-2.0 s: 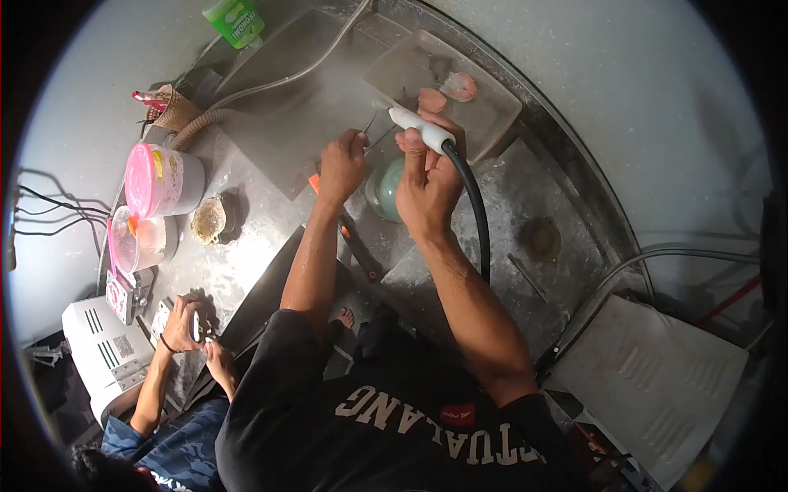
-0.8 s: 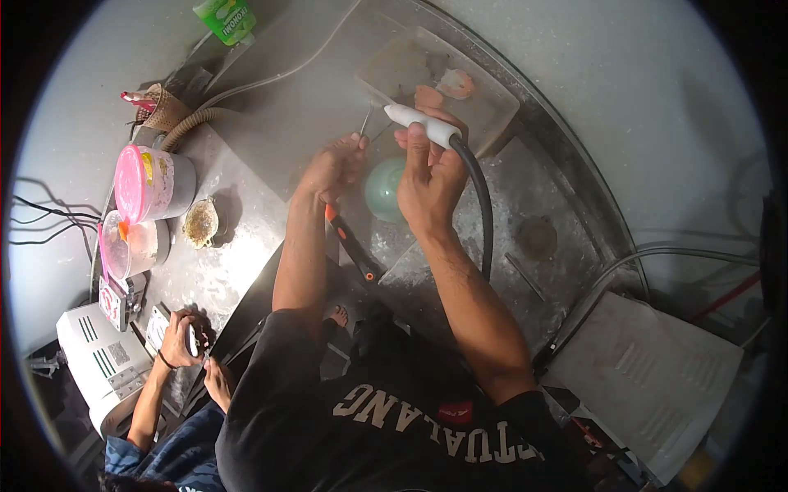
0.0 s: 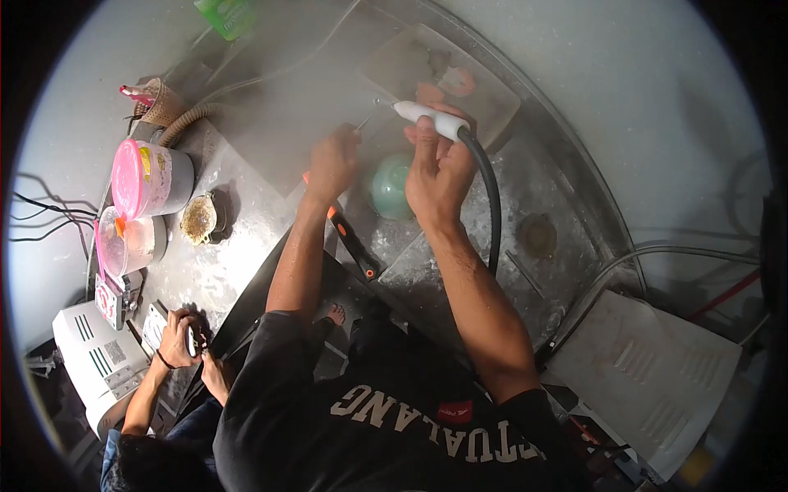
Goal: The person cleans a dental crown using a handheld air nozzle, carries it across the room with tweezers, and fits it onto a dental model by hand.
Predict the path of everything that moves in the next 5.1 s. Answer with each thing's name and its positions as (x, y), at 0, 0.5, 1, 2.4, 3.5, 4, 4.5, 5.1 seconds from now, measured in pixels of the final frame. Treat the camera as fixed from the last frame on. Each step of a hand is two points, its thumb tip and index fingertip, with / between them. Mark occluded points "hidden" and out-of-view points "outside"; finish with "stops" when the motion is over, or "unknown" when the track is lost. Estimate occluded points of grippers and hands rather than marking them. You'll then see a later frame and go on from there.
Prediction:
white steam nozzle with black hose: (431, 119) (425, 115) (420, 114) (418, 120) (409, 122) (409, 123) (416, 127) (424, 133)
left hand: (354, 138)/(355, 137) (348, 136)/(351, 133) (350, 133)/(349, 133) (357, 135)/(357, 143) (349, 137)/(343, 142) (349, 137)/(351, 146) (350, 139)/(350, 153) (357, 141)/(359, 149)
right hand: (420, 121)/(431, 109) (413, 118)/(425, 105) (410, 114)/(421, 102) (404, 123)/(414, 112) (395, 126)/(405, 113) (395, 128)/(405, 115) unknown

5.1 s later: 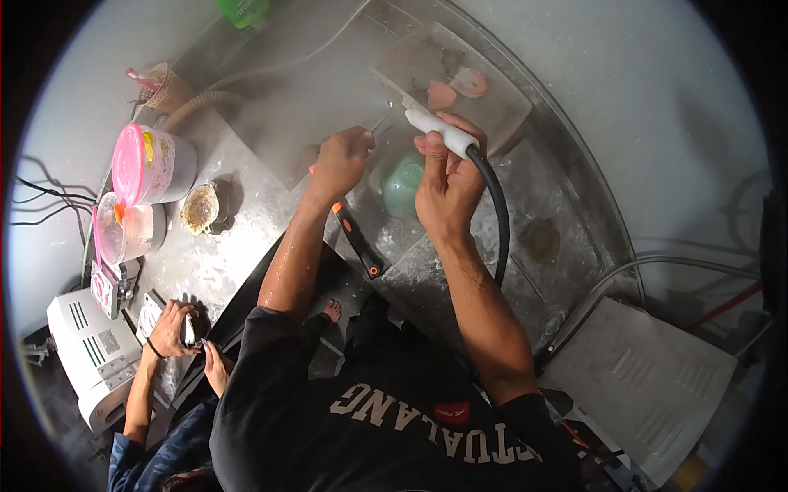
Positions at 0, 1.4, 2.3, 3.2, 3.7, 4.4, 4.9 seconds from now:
white steam nozzle with black hose: (441, 132) (588, 445) hidden hidden hidden hidden hidden
metal tweezers: (379, 123) (557, 370) (552, 346) (519, 274) (524, 245) (535, 248) (539, 255)
small metal dental crown: (390, 105) (571, 362) (569, 336) (529, 232) (519, 225) (525, 221) (529, 230)
left hand: (368, 136)/(369, 144) (550, 375)/(538, 382) (546, 353)/(535, 358) (515, 235)/(518, 215) (513, 230)/(523, 216) (518, 227)/(525, 211) (526, 241)/(527, 224)
right hand: (429, 135)/(440, 120) (591, 444)/(591, 440) (562, 358)/(560, 346) (528, 256)/(514, 255) (524, 248)/(512, 247) (539, 253)/(525, 248) (541, 261)/(528, 254)

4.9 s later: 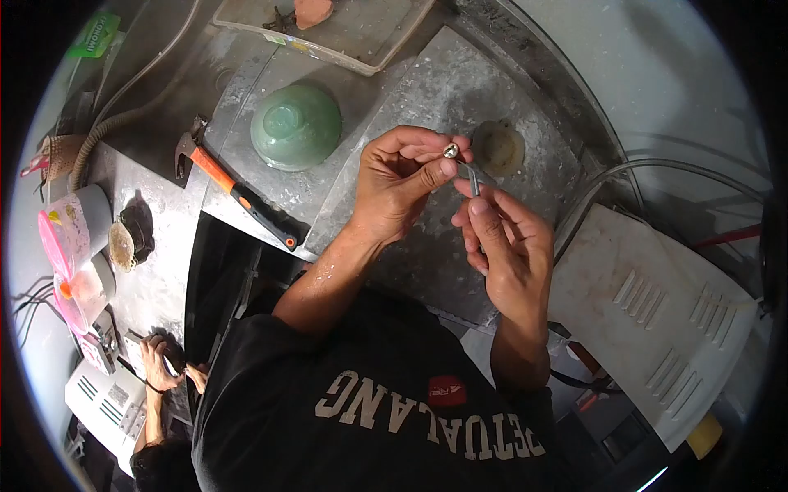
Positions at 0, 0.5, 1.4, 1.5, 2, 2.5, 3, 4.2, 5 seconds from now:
metal tweezers: (475, 187) (477, 202) (505, 206) (506, 205) (512, 205) (508, 210) (509, 218) hidden (503, 298)
small metal dental crown: (451, 150) (449, 159) (460, 178) (462, 178) (466, 176) (462, 183) (465, 186) (371, 161) (436, 209)
left hand: (449, 168)/(445, 143) (448, 176)/(438, 149) (455, 194)/(449, 174) (455, 193)/(453, 174) (452, 189)/(459, 168) (453, 196)/(454, 170) (458, 204)/(464, 172) (361, 175)/(369, 158) (433, 219)/(432, 200)
right hand: (478, 198)/(460, 185) (479, 212)/(463, 195) (473, 193)/(468, 185) (476, 191)/(470, 184) (480, 192)/(473, 187) (477, 197)/(472, 191) (477, 199)/(472, 195) (473, 261)/(484, 249) (608, 343)/(613, 343)

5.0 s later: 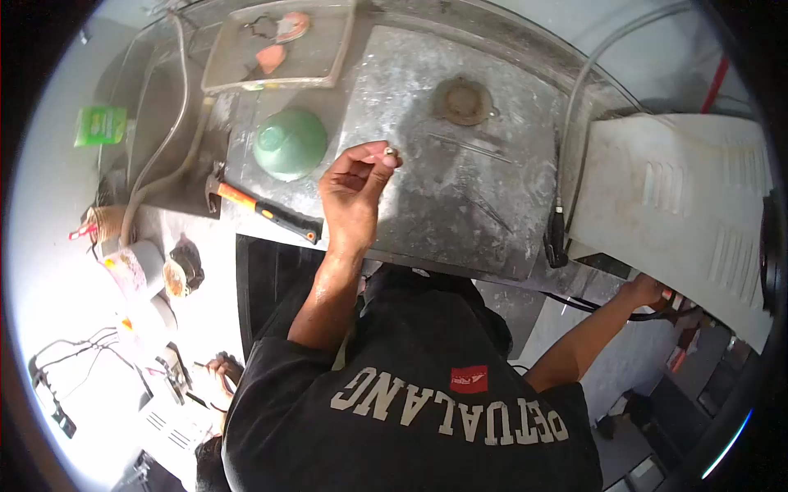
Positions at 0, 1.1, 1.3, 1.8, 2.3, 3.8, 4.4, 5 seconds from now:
white steam nozzle with black hose: hidden (412, 96) (317, 76) (243, 92) (249, 84) (318, 82) (662, 265) (669, 313)
small metal dental crown: (390, 151) (287, 113) (263, 91) (227, 89) (231, 84) (253, 80) (355, 81) (428, 98)
left hand: (390, 159)/(386, 146) (291, 120)/(286, 117) (267, 97)/(262, 97) (230, 93)/(228, 99) (233, 90)/(227, 108) (257, 85)/(249, 99) (356, 94)/(348, 74) (427, 113)/(422, 96)
right hand: (663, 263)/(669, 263) (425, 110)/(440, 78) (309, 93)/(328, 57) (236, 103)/(251, 73) (241, 94)/(252, 67) (312, 87)/(334, 59) (678, 300)/(670, 258) (678, 336)/(672, 307)

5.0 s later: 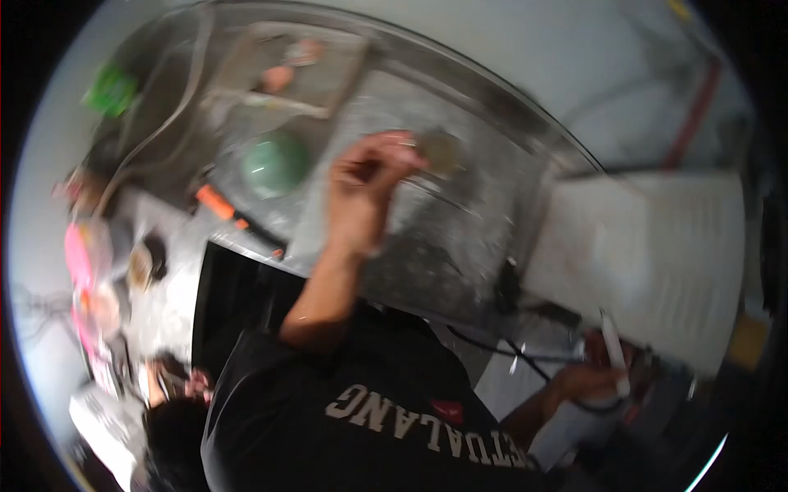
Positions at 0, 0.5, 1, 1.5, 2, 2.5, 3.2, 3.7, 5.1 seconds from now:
white steam nozzle with black hose: (614, 353) (608, 360) hidden hidden hidden hidden hidden hidden (588, 301)
left hand: (407, 156)/(405, 142) (396, 177)/(404, 168) (305, 154)/(308, 147) (206, 39)/(209, 35) outside (182, 71)/(184, 71) (175, 102)/(179, 100) (174, 104)/(178, 100) unknown
right hand: (624, 373)/(618, 349) (611, 358)/(614, 354) (591, 311)/(608, 312) (477, 270)/(481, 264) (462, 246)/(464, 240) (468, 238)/(468, 230) (449, 241)/(456, 228) (446, 246)/(452, 236) unknown

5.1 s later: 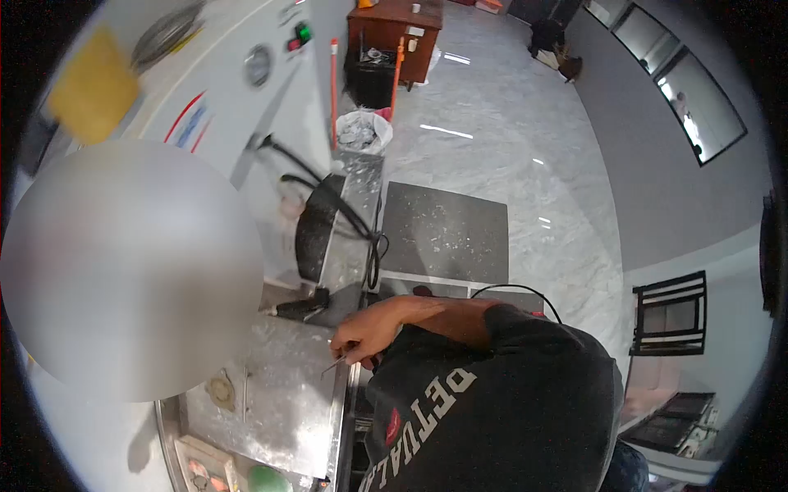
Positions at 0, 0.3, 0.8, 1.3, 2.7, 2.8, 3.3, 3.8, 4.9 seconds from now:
metal tweezers: hidden (427, 233) (534, 173) (559, 143) (560, 57) (555, 51) (549, 47) (534, 14) outside

